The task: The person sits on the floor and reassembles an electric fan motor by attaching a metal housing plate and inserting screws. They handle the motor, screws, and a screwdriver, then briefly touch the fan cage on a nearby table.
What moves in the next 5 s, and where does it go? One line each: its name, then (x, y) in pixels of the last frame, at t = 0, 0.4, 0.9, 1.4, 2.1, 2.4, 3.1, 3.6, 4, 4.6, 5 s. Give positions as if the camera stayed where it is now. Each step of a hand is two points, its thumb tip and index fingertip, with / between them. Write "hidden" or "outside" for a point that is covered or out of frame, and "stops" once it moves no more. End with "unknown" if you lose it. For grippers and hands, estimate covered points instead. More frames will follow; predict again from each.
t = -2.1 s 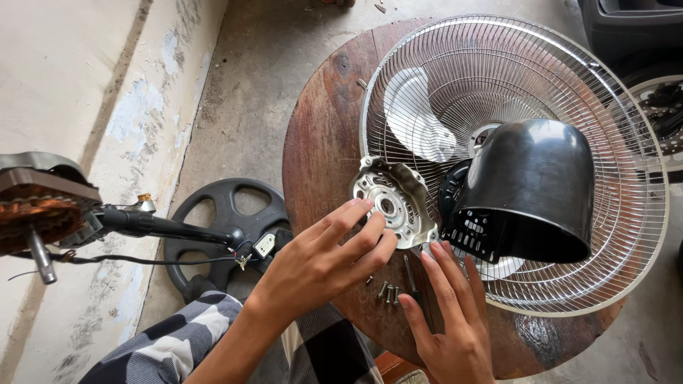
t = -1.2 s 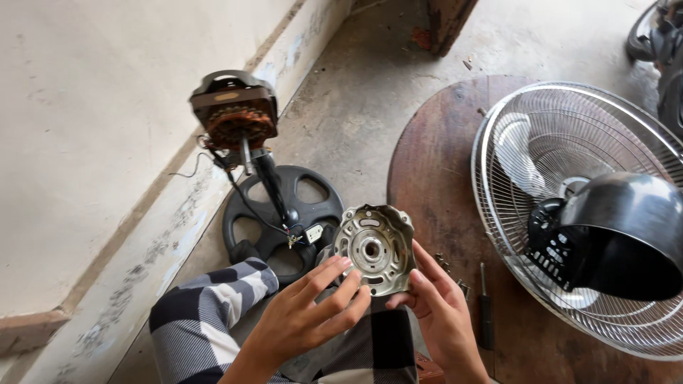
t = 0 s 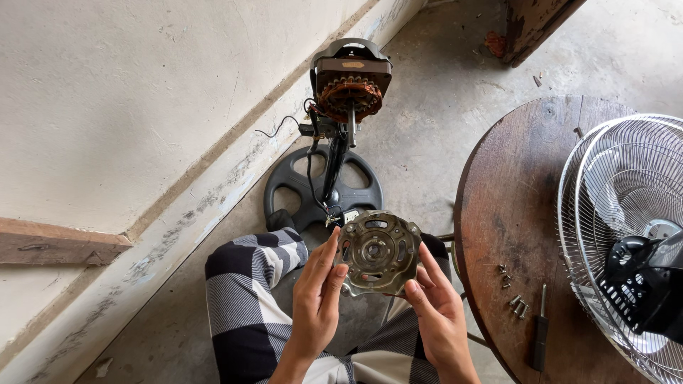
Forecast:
metal motor housing plate: (377, 252) (383, 259) (386, 276) (378, 270) (375, 267) (368, 249) (365, 203) (362, 188) (357, 163) (359, 126) (355, 110)
left hand: (341, 266)/(337, 232) (347, 266)/(354, 242) (349, 278)/(359, 257) (347, 274)/(341, 245) (346, 277)/(339, 247) (341, 256)/(333, 225) (336, 215)/(322, 183) (334, 199)/(318, 168) (331, 175)/(314, 147) (333, 144)/(316, 114) (329, 132)/(313, 102)
right hand: (408, 282)/(419, 245) (408, 282)/(407, 250) (420, 275)/(417, 256) (418, 279)/(419, 243) (407, 278)/(416, 241) (403, 265)/(415, 225) (401, 218)/(415, 178) (396, 201)/(410, 162) (392, 176)/(405, 139) (392, 141)/(407, 106) (384, 124)/(399, 91)

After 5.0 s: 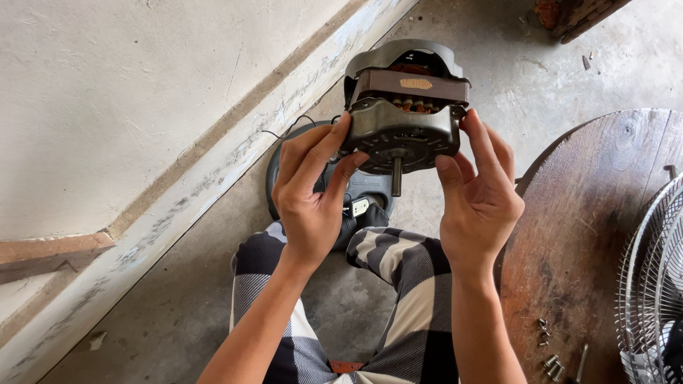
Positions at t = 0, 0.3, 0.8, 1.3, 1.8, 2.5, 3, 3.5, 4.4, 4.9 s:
left hand: (360, 157)/(346, 122) (365, 157)/(346, 117) (374, 178)/(351, 110) (376, 178)/(347, 111) (379, 180)/(350, 114) (374, 155)/(356, 107) (380, 149)/(345, 73) (383, 152)/(349, 70) (371, 157)/(336, 86) (349, 157)/(327, 114)
right hand: (438, 159)/(470, 119) (436, 162)/(473, 122) (411, 172)/(467, 116) (414, 170)/(467, 116) (406, 168)/(467, 116) (422, 158)/(466, 115) (434, 153)/(460, 104) (446, 149)/(478, 79) (431, 154)/(459, 95) (426, 160)/(460, 115)

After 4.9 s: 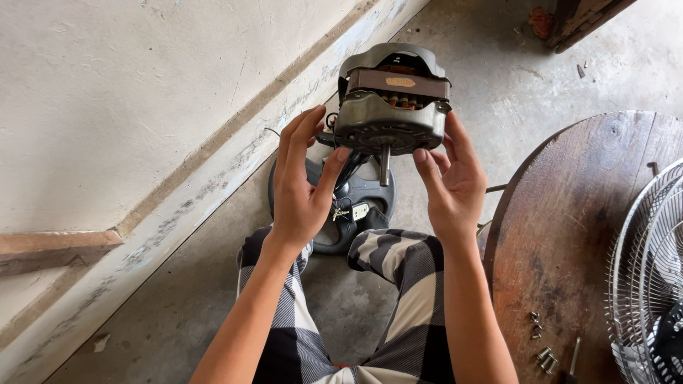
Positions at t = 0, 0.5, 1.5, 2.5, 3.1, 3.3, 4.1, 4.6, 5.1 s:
metal motor housing plate: (390, 124) (365, 116) stops
long silver screw: (551, 365) (551, 365) (551, 365) (551, 365) (542, 354) (546, 358) outside outside outside
left hand: (343, 151)/(322, 111) (375, 223)/(358, 187) outside/(553, 372) (534, 362)/(537, 346) (524, 359)/(531, 344) (527, 361)/(532, 346) outside outside outside
right hand: (416, 154)/(448, 111) (457, 221)/(494, 182) outside/(584, 375) (534, 363)/(552, 344) (522, 365)/(540, 347) (525, 366)/(545, 352) outside outside outside

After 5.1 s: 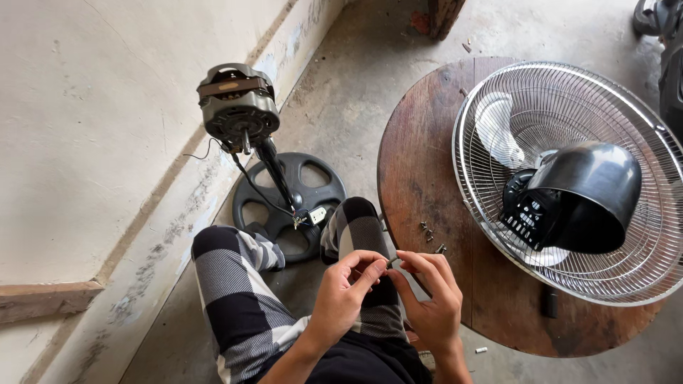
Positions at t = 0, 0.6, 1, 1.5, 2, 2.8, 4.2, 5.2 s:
black-handled screwdriver: (549, 294) (549, 294) (549, 294) outside outside (568, 290) (465, 221) (460, 229)
long silver screw: (392, 262) (447, 288) (579, 333) (589, 309) (585, 311) (487, 295) (433, 239) (418, 245)
left hand: (382, 265)/(387, 265) (441, 293)/(440, 290) (576, 337)/(567, 334) (585, 311)/(581, 310) (581, 313)/(577, 312) (482, 300)/(478, 294) (430, 243)/(426, 242) (415, 249)/(411, 244)
right hand: (393, 271)/(402, 252) (460, 298)/(461, 284) (621, 300)/(651, 296) (618, 305)/(641, 301) (617, 309)/(633, 306) (530, 321)/(542, 314) (470, 245)/(475, 235) (434, 249)/(435, 235)

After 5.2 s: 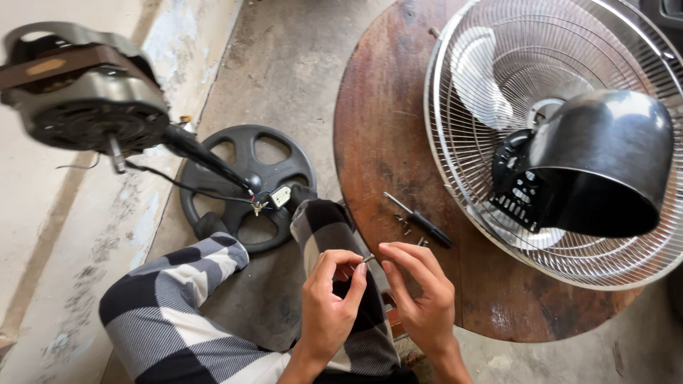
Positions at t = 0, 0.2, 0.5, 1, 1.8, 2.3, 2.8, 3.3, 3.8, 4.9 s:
long silver screw: (367, 259) (347, 266) (318, 277) (282, 286) (250, 291) (257, 288) (259, 282) (245, 287) stops
left hand: (363, 266)/(358, 260) (343, 274)/(336, 266) (312, 287)/(305, 277) (269, 298)/(268, 287) (238, 304)/(234, 289) (247, 302)/(240, 294) (246, 295)/(242, 285) (229, 299)/(225, 287) (232, 302)/(226, 292) (230, 302)/(222, 289)
right hand: (387, 264)/(387, 247) (359, 272)/(355, 253) (333, 280)/(328, 266) (302, 289)/(295, 275) (277, 290)/(269, 277) (282, 288)/(274, 275) (281, 287)/(273, 273) (268, 290)/(260, 278) (268, 289)/(260, 278) (271, 286)/(265, 272)

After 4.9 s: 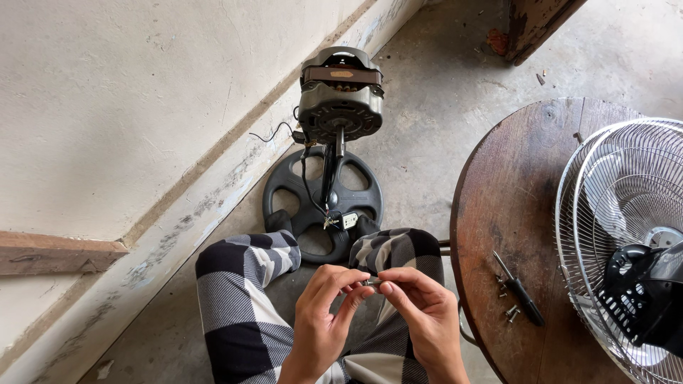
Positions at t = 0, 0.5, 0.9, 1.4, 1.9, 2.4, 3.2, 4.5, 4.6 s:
long silver screw: (371, 282) (371, 278) (379, 273) (377, 276) (373, 279) (371, 280) (376, 280) (364, 259) (362, 254)
left hand: (371, 288)/(366, 274) (367, 281)/(362, 275) (377, 273)/(373, 269) (372, 278)/(366, 273) (366, 273)/(363, 281) (360, 270)/(359, 287) (368, 287)/(367, 276) (344, 272)/(342, 265) (345, 268)/(342, 260)
right hand: (388, 287)/(384, 274) (382, 291)/(382, 277) (387, 284)/(386, 271) (383, 286)/(384, 273) (380, 290)/(382, 276) (381, 291)/(383, 276) (387, 289)/(394, 272) (368, 278)/(372, 266) (366, 273)/(368, 260)

